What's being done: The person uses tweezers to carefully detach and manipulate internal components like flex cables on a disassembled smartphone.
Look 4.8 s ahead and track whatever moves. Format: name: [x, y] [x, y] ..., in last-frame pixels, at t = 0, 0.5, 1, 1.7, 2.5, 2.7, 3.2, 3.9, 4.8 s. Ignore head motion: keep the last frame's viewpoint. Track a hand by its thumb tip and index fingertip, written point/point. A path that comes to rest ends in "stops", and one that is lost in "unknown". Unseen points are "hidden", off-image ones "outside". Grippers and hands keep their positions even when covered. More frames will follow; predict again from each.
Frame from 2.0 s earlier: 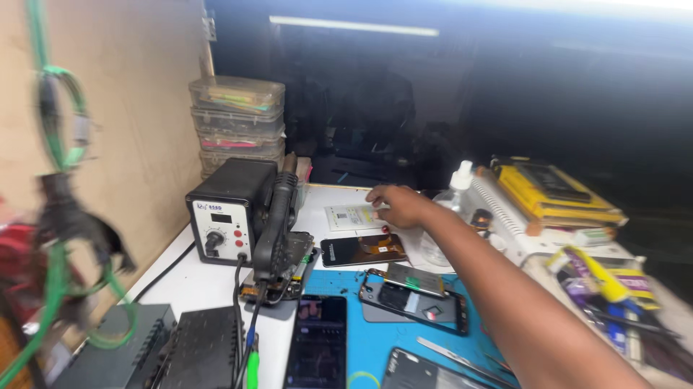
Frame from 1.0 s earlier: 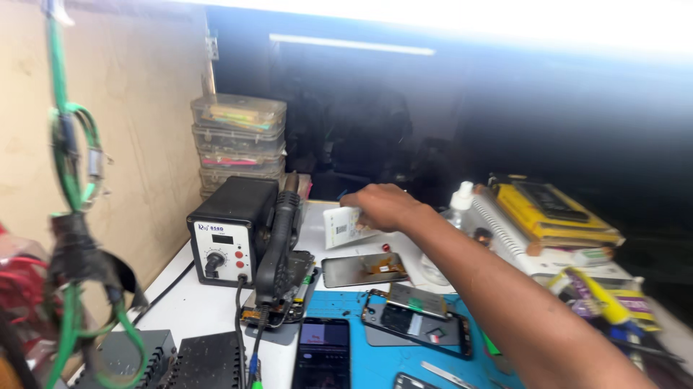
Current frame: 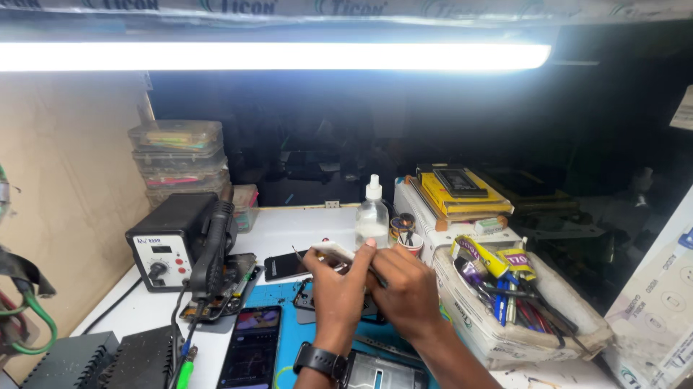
white screen packaging sleeve: [338, 257] [336, 258] [325, 257] [321, 253] [300, 252] [306, 251] [307, 255] [289, 249] [289, 249]
yellow-backed phone screen with flex cable: hidden hidden hidden hidden [360, 251] [373, 248] [400, 235] [424, 244] [420, 246]
left hand: [371, 243]/[325, 244] [308, 239]/[322, 248] [308, 238]/[329, 240] [306, 238]/[323, 237] [286, 239]/[301, 238] [291, 237]/[313, 230] [281, 251]/[299, 252] [363, 254]/[379, 255] [371, 261]/[386, 256]
right hand: [364, 266]/[367, 256] [365, 272]/[370, 256] [353, 276]/[361, 257] [355, 284]/[354, 265] [359, 277]/[376, 232] [368, 260]/[379, 229] [429, 231]/[434, 211] [460, 235]/[434, 204] [454, 233]/[429, 207]

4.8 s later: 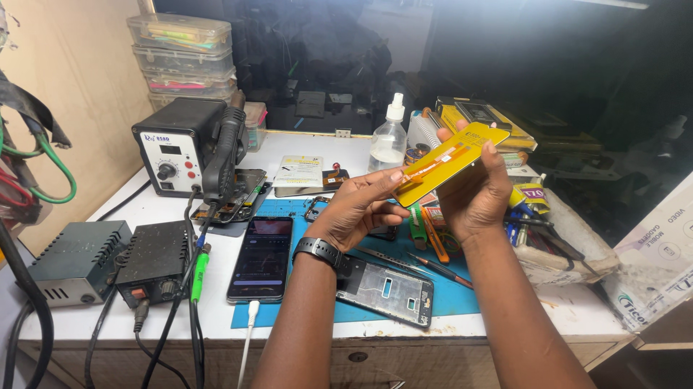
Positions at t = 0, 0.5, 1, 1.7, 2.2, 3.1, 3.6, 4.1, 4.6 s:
yellow-backed phone screen with flex cable: [448, 163] [441, 165] [440, 161] [472, 142] [482, 140] [474, 146] [474, 143] [480, 147] [413, 167]
black and silver phone midframe: [382, 289] [382, 289] [382, 289] [382, 289] [386, 294] [423, 309] [405, 274] [346, 183] [333, 185]
left hand: [395, 175]/[407, 176] [401, 177]/[409, 185] [395, 176]/[404, 165] [384, 168]/[377, 165] [387, 295]/[310, 277] [428, 318]/[347, 283] [386, 248]/[376, 231] [322, 150]/[325, 144] [267, 149]/[315, 143]
right hand: [492, 145]/[461, 123] [476, 148]/[453, 122] [474, 147]/[452, 124] [478, 146]/[472, 119] [496, 147]/[490, 114] [476, 151]/[481, 115] [480, 148]/[480, 116] [479, 154]/[468, 132] [399, 195]/[422, 131]

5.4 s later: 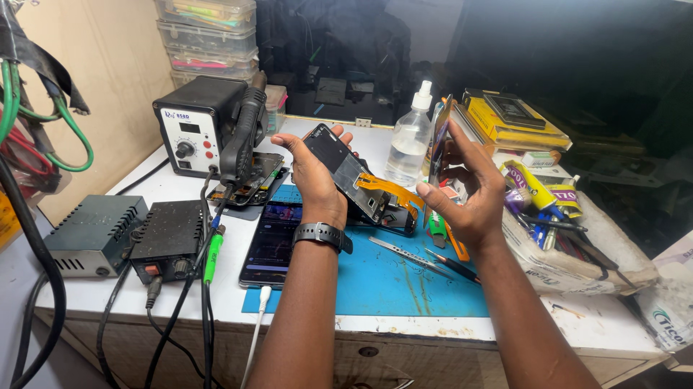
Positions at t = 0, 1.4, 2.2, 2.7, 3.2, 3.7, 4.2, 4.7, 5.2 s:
yellow-backed phone screen with flex cable: [439, 155] [430, 158] [416, 161] [472, 139] [526, 129] [531, 129] [476, 164] [433, 179] [438, 173]
black and silver phone midframe: [345, 173] [349, 177] [340, 176] [342, 184] [354, 182] [356, 172] [356, 164] [358, 156] [359, 156]
left hand: [274, 138]/[327, 127] [279, 139]/[330, 129] [275, 141]/[322, 132] [270, 145]/[312, 140] [281, 135]/[317, 142] [291, 128]/[312, 152] [288, 126]/[299, 160] [318, 120]/[307, 153] [324, 119]/[306, 150]
right hand: [425, 191]/[448, 124] [413, 193]/[445, 124] [408, 202]/[430, 129] [453, 162]/[488, 109] [513, 138]/[529, 116] [520, 136]/[533, 118] [511, 150]/[443, 125] [459, 173]/[402, 149] [469, 163]/[414, 138]

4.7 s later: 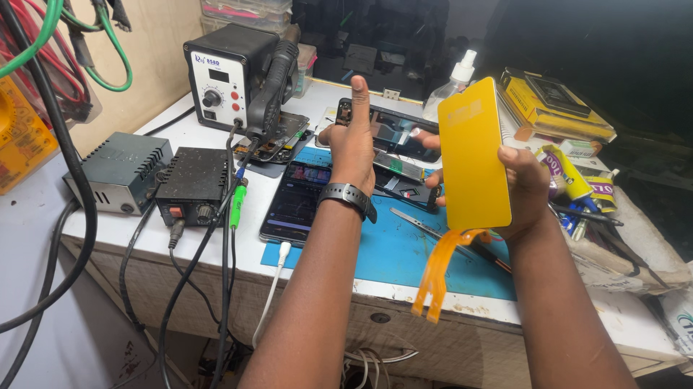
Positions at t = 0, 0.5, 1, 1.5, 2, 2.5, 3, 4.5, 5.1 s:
yellow-backed phone screen with flex cable: [474, 155] [480, 149] [489, 145] [454, 156] [450, 160] [432, 171] [513, 145] [527, 123] [529, 123]
black and silver phone midframe: [390, 128] [391, 127] [390, 127] [388, 123] [389, 123] [388, 122] [388, 121] [378, 146] [376, 145]
left hand: [357, 82]/[335, 119] [363, 80]/[335, 116] [365, 83]/[333, 117] [356, 80]/[333, 121] [360, 82]/[341, 115] [363, 86]/[337, 118] [351, 83]/[330, 115] [341, 110]/[355, 79] [342, 111]/[352, 78]
right hand: [507, 149]/[443, 121] [519, 139]/[456, 111] [526, 124]/[463, 119] [488, 154]/[421, 131] [472, 167]/[417, 133] [441, 193]/[408, 144] [542, 155]/[485, 104] [518, 142]/[517, 95] [518, 146]/[522, 94]

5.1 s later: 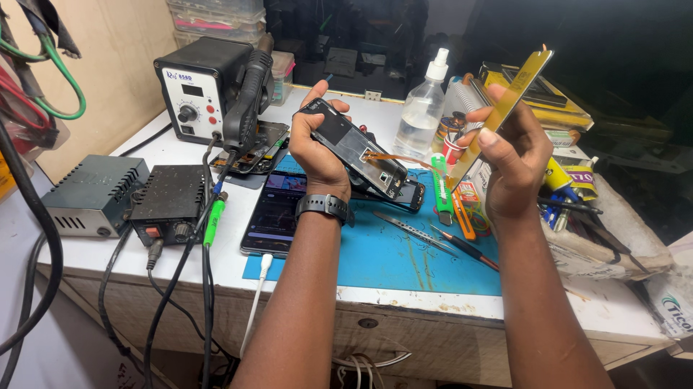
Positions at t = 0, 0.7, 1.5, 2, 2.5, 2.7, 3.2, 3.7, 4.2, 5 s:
yellow-backed phone screen with flex cable: [499, 117] [481, 122] [478, 124] [475, 124] [473, 127] [472, 126] [471, 124] [458, 131] [448, 124] [460, 124]
black and silver phone midframe: [353, 147] [356, 152] [351, 152] [351, 149] [353, 147] [354, 147] [352, 147] [359, 149] [373, 159] [378, 165]
left hand: [315, 116]/[324, 81] [320, 112]/[326, 89] [318, 111]/[331, 97] [317, 112]/[323, 85] [321, 113]/[325, 80] [323, 115]/[326, 80] [319, 114]/[325, 81] [329, 114]/[333, 81] [346, 113]/[365, 98] [355, 121]/[352, 108]
right hand: [488, 140]/[491, 88] [465, 155]/[480, 90] [463, 159]/[472, 93] [464, 162]/[466, 95] [463, 162]/[466, 96] [461, 163]/[465, 96] [460, 161]/[466, 95] [447, 167]/[452, 100] [429, 161]/[450, 99] [442, 147]/[463, 95]

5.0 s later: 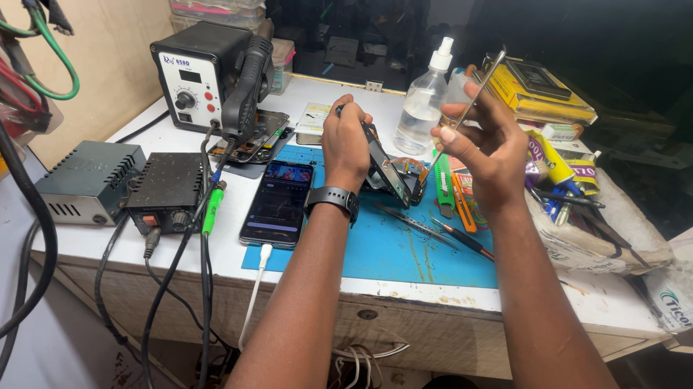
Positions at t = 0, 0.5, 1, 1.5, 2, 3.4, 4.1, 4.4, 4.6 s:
yellow-backed phone screen with flex cable: [463, 116] [455, 117] [448, 122] [446, 124] [439, 128] [428, 129] [422, 132] [421, 137] [415, 140]
black and silver phone midframe: [379, 157] [384, 159] [388, 157] [391, 154] [393, 154] [398, 158] stops
left hand: [356, 111]/[353, 98] [356, 106]/[356, 100] [362, 106]/[363, 100] [362, 101]/[364, 88] [372, 101]/[376, 86] [383, 106]/[371, 85] [379, 103]/[367, 83] stops
right hand: [445, 139]/[467, 86] [439, 144]/[458, 96] [430, 149]/[451, 99] [432, 153]/[446, 101] [429, 159]/[438, 103] [416, 162]/[426, 108] [413, 166]/[421, 111] stops

